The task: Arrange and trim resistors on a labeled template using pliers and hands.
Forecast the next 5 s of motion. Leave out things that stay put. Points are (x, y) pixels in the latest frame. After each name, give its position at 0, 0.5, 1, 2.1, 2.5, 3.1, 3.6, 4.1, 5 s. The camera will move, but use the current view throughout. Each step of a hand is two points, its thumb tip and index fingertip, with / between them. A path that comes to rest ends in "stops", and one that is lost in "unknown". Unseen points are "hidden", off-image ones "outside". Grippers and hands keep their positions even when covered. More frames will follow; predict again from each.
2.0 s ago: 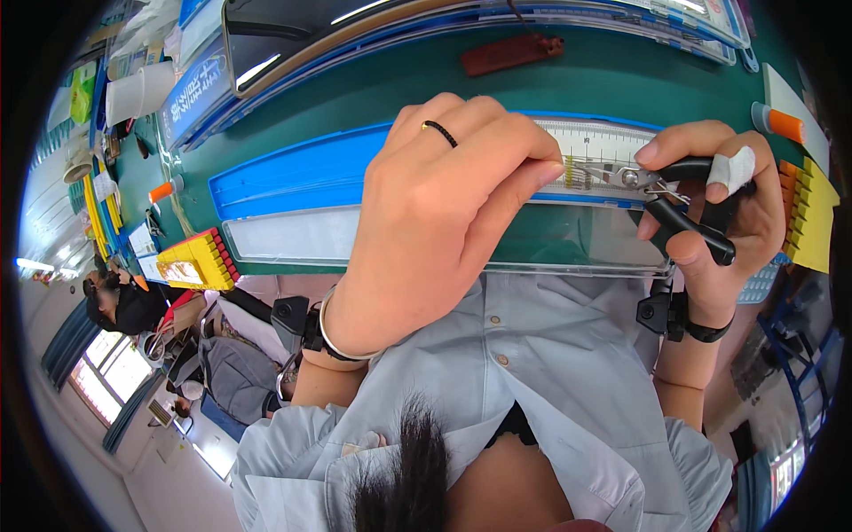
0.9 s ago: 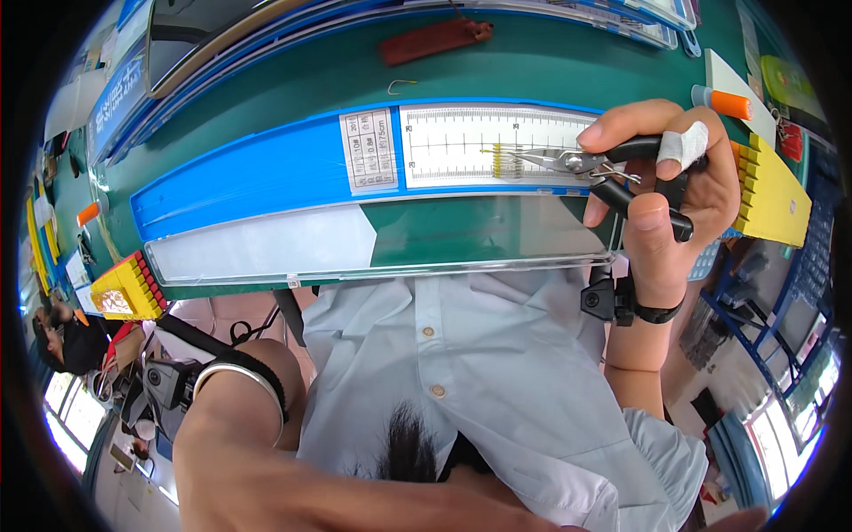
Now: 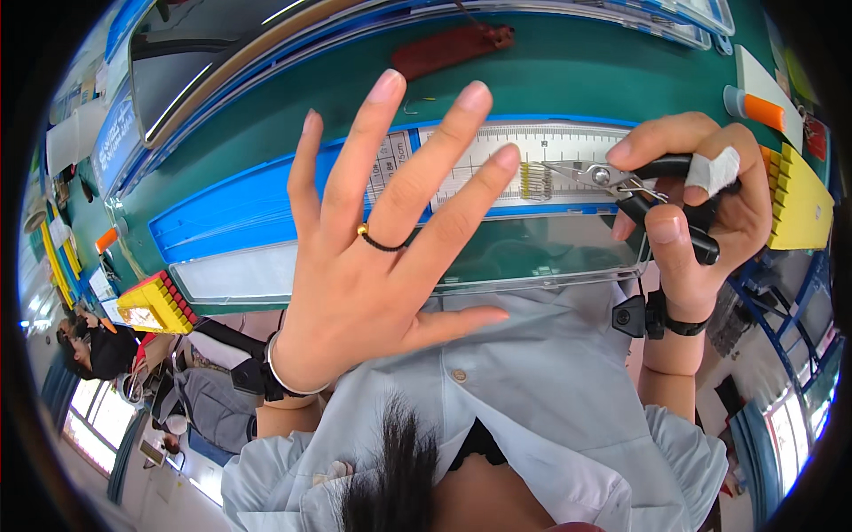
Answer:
black-handled pliers: (628, 182) (629, 176) (633, 179) (653, 187) (654, 207) (711, 180) (716, 195) (711, 207) (706, 204)
fishing hook with yellow-wrapped line: (427, 105) (427, 105) (427, 105) (427, 105) (475, 105) (557, 113) (592, 146) (627, 184) (629, 179)
left hand: (506, 307)/(497, 160) (492, 304)/(500, 179) (496, 301)/(505, 183) (438, 191)/(385, 120) (473, 135)/(461, 113) (486, 136)/(499, 123) (558, 162)/(565, 156) (583, 173)/(592, 172) (592, 269)/(615, 158)
right hand: (657, 212)/(697, 177) (659, 178)/(701, 171) (672, 168)/(706, 182) (699, 178)/(713, 171) (703, 199)/(712, 182) (769, 177)/(744, 143) (779, 206)/(749, 163) (764, 223)/(747, 188) (761, 218)/(740, 187)

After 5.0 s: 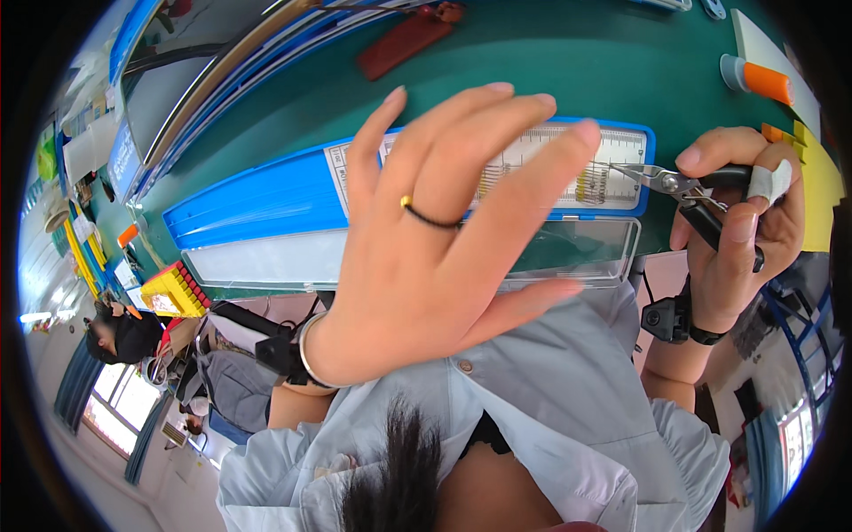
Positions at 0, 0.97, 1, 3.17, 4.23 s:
black-handled pliers: (692, 192) (682, 192) (680, 192) (824, 253) hidden
yellow notched foam board: (820, 189) (820, 189) (820, 189) (803, 164) (818, 174)
left hand: (559, 263)/(570, 140) (550, 309)/(563, 178) (549, 308)/(563, 176) outside outside
right hand: (757, 209)/(739, 172) (722, 176)/(741, 191) (720, 177)/(741, 193) (825, 238)/(832, 247) unknown

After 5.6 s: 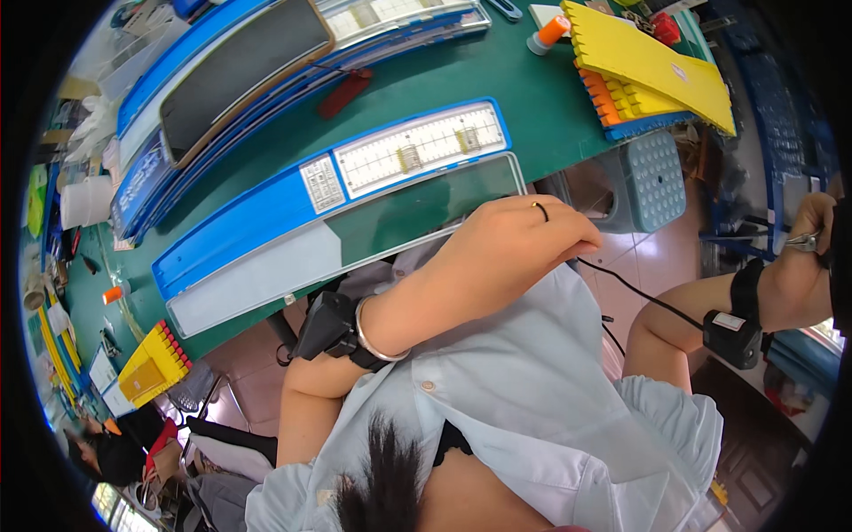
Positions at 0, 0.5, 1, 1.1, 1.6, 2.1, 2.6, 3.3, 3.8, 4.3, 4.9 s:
black-handled pliers: hidden hidden (712, 200) (715, 169) (796, 248) (735, 186) (447, 207) (394, 217) (393, 217) (391, 217) (438, 178)
left hand: (580, 252)/(587, 239) (613, 232)/(610, 223) (577, 245)/(602, 220) (590, 244)/(616, 211) (692, 262)/(712, 148) (318, 280)/(331, 284) (165, 283)/(158, 280) (162, 284)/(156, 286) (160, 279)/(142, 295) (161, 281)/(150, 301) (210, 245)/(177, 252)

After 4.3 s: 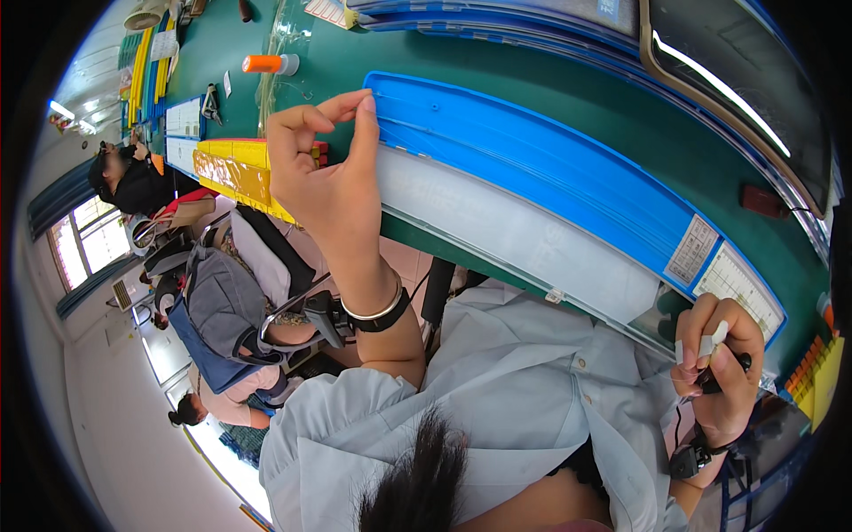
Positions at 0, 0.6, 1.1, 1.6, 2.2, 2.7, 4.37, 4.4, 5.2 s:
black-handled pliers: (715, 375) (753, 398) (816, 378) (786, 326) (782, 331) (774, 335) (790, 337) (790, 337) (792, 344)
left hand: (368, 100)/(332, 115) (522, 149)/(490, 128) (736, 273)/(754, 274) (739, 277)/(748, 270) (718, 335)/(757, 297) (682, 376)/(717, 288) (718, 264)/(737, 265) (719, 267)/(738, 267) (742, 286)/(751, 287)
right hand: (728, 349)/(707, 350) (736, 374)/(740, 366) (817, 353)/(832, 325) (799, 333)/(809, 334) (799, 336)/(803, 347) (795, 328)/(799, 358) (809, 339)/(810, 355) (809, 341)/(810, 356) (808, 353)/(809, 366)

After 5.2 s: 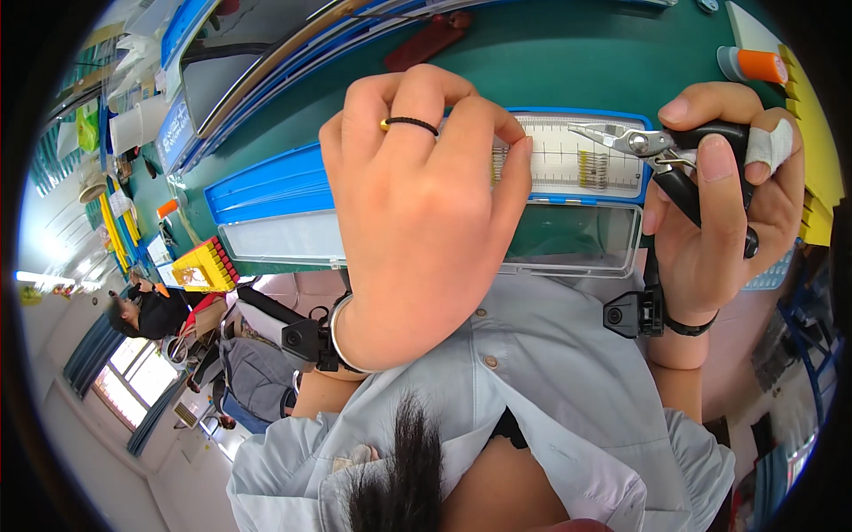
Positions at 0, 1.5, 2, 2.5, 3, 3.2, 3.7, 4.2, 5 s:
black-handled pliers: (666, 149) (561, 130) (569, 139) (562, 131) (607, 177) (589, 197) (619, 188) (650, 199) (666, 158)
fishing hook with yellow-wrapped line: hidden (472, 120) (481, 135) (487, 124) (503, 122) (504, 127) (521, 128) (571, 153) (592, 148)
left hand: (502, 142)/(495, 135) (437, 141)/(442, 122) (447, 144)/(452, 124) (452, 138)/(455, 123) (460, 137)/(452, 122) (479, 147)/(470, 128) (481, 133)/(483, 121) (511, 153)/(533, 139) (567, 291)/(564, 154)
right hand: (716, 139)/(745, 161) (541, 166)/(614, 111) (551, 182)/(640, 120) (540, 178)/(626, 122) (557, 296)/(676, 198) (532, 306)/(632, 240) (581, 304)/(688, 221) (646, 257)/(725, 206) (689, 174)/(727, 154)

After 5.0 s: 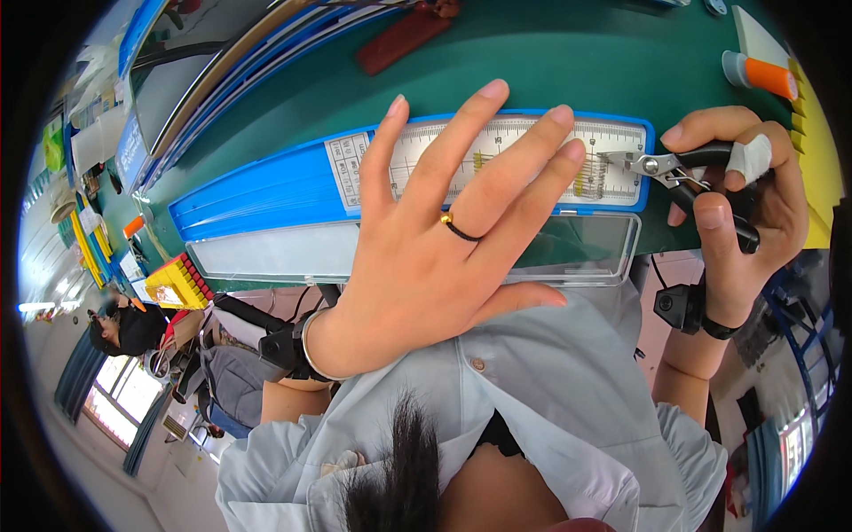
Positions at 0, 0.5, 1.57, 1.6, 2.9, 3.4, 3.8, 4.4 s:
black-handled pliers: (675, 170) (681, 180) (683, 176) (682, 176) (686, 181) (683, 178) (704, 182) (588, 172)
left hand: (563, 301)/(559, 157) (566, 300)/(561, 169) (551, 277)/(557, 167) (551, 276)/(555, 166) (529, 267)/(567, 171) (525, 264)/(553, 166) (506, 264)/(493, 138) (482, 263)/(466, 160)
right hand: (705, 195)/(734, 166) (719, 197)/(744, 184) (721, 177)/(743, 187) (724, 179)/(744, 188) (724, 167)/(744, 188) (720, 176)/(724, 116) (742, 196)/(761, 191) (606, 179)/(680, 176)

